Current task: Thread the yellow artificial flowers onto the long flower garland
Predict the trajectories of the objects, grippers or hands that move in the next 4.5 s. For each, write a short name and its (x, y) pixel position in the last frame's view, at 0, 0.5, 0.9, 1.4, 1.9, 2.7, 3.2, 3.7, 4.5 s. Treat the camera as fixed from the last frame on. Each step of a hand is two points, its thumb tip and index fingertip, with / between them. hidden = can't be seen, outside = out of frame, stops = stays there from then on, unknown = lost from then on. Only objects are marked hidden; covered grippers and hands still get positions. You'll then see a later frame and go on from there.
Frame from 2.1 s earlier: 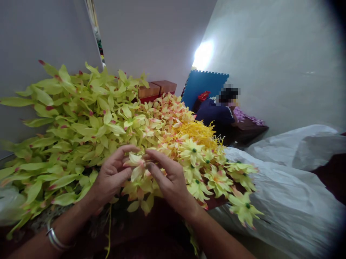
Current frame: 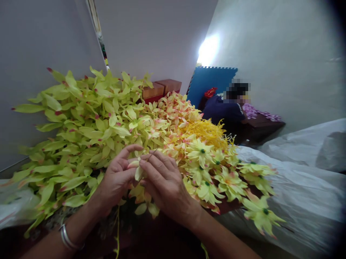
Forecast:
small pink-tipped yellow flower on a thin stem: (137, 168) (132, 167) (131, 167) (129, 165) (134, 160) (136, 157) (141, 162) (139, 164) hidden
yellow-green fabric petal piece: hidden hidden hidden hidden hidden (156, 148) (155, 145) (152, 159) (145, 164)
left hand: (146, 169)/(142, 149) (143, 166)/(138, 148) (136, 159)/(140, 147) (130, 159)/(132, 156) (135, 158)/(134, 153) (137, 160)/(135, 150) (143, 165)/(142, 157) (146, 170)/(145, 161) (146, 172)/(147, 163)
right hand: (142, 180)/(137, 164) (139, 179)/(133, 164) (140, 183)/(134, 164) (169, 173)/(160, 161) (156, 196)/(154, 187) (167, 152)/(166, 157) (164, 148)/(164, 150) (161, 155)/(160, 157) (154, 167)/(152, 167)

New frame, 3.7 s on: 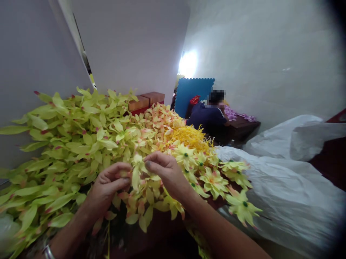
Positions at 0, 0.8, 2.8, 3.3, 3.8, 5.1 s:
small pink-tipped yellow flower on a thin stem: (127, 175) hidden hidden hidden outside (63, 232)
yellow-green fabric petal piece: (138, 168) (132, 174) outside hidden hidden (123, 163)
right hand: (145, 164)/(145, 166) (140, 176)/(139, 176) outside unknown

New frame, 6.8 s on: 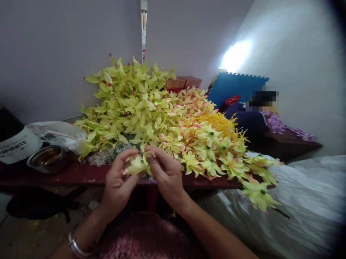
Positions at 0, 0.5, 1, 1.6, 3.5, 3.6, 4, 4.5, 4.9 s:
yellow-green fabric petal piece: (138, 165) (134, 166) (131, 164) (126, 166) hidden (121, 163) (117, 162) (118, 161) (121, 160)
left hand: (143, 171)/(136, 154) (141, 170)/(130, 150) (139, 168)/(130, 151) (137, 167)/(127, 150) unknown
right hand: (149, 158)/(143, 152) (153, 171)/(148, 156) (145, 178)/(138, 167) (133, 184)/(130, 166) (163, 170)/(154, 159) (166, 167)/(158, 157) (177, 163)/(170, 154) (180, 174)/(168, 170) (165, 168)/(158, 164)

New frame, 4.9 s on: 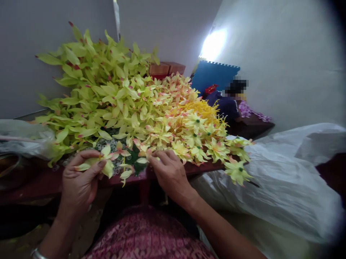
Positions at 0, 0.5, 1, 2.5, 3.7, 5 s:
yellow-green fabric petal piece: (103, 161) (90, 160) (76, 164) (74, 168) (98, 175) (86, 179)
left hand: (110, 161)/(100, 156) (99, 161)/(88, 155) (84, 165)/(73, 160) (81, 170)/(71, 164) (110, 176)/(105, 167) (106, 179)/(90, 157)
right hand: (154, 162)/(148, 159) (164, 136)/(157, 134) (144, 136)/(135, 132) (104, 178)/(110, 178) (112, 174)/(108, 170) (106, 196)/(91, 177)

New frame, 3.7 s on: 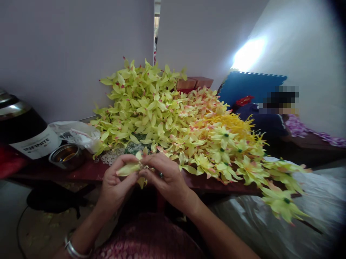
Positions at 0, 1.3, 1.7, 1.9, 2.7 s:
yellow-green fabric petal piece: (132, 168) (124, 170) (110, 175) (94, 185) (42, 190)
left hand: (141, 171)/(137, 164) (139, 172)/(128, 153) (125, 174)/(119, 158) (101, 189)/(99, 174) (43, 190)/(50, 166)
right hand: (143, 170)/(141, 166) (137, 188)/(128, 169) (124, 193)/(113, 176) (120, 184)/(104, 173) (65, 176)/(68, 151)

